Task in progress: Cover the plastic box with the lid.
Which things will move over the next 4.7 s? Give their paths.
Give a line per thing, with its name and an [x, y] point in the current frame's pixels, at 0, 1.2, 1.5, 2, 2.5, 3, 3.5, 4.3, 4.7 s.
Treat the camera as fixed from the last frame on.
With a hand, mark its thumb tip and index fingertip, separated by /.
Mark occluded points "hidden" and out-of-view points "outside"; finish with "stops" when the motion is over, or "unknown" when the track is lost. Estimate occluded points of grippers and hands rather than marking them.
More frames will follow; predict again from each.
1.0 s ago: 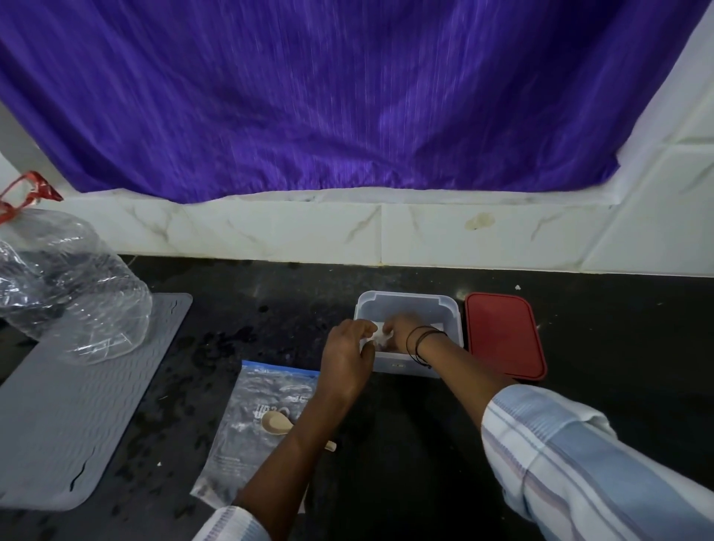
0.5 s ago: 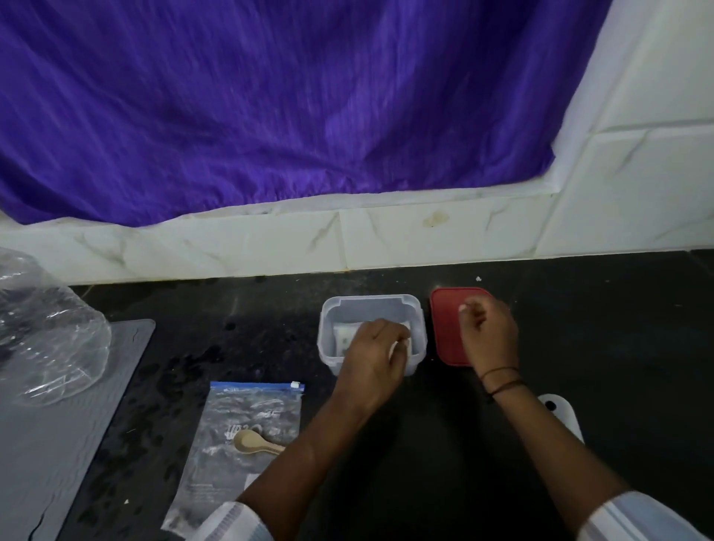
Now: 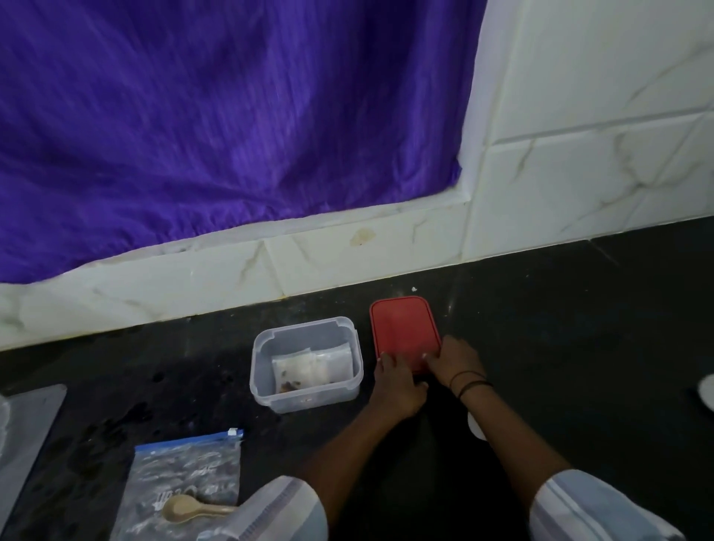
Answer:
red plastic lid: [405, 331] [296, 359] [299, 355] [301, 354] [309, 350] [298, 359] stops
small wooden spoon: [201, 510] [201, 510] [201, 510] [201, 510] [201, 510] [201, 510] [211, 524] [300, 348] [303, 352]
left hand: [425, 385]/[402, 358] [250, 375]/[250, 365] [255, 369]/[255, 358] [277, 341]/[259, 322] [302, 344]/[276, 314] [227, 399]/[231, 391] [196, 455]/[207, 456] [276, 392]/[261, 365] [276, 389]/[257, 369]
right hand: [423, 354]/[442, 352] [333, 387]/[331, 382] [340, 384]/[334, 378] [326, 343]/[333, 321] [316, 342]/[338, 308] [252, 450]/[255, 431] [240, 508]/[233, 496] [347, 329]/[324, 334] [348, 338]/[324, 341]

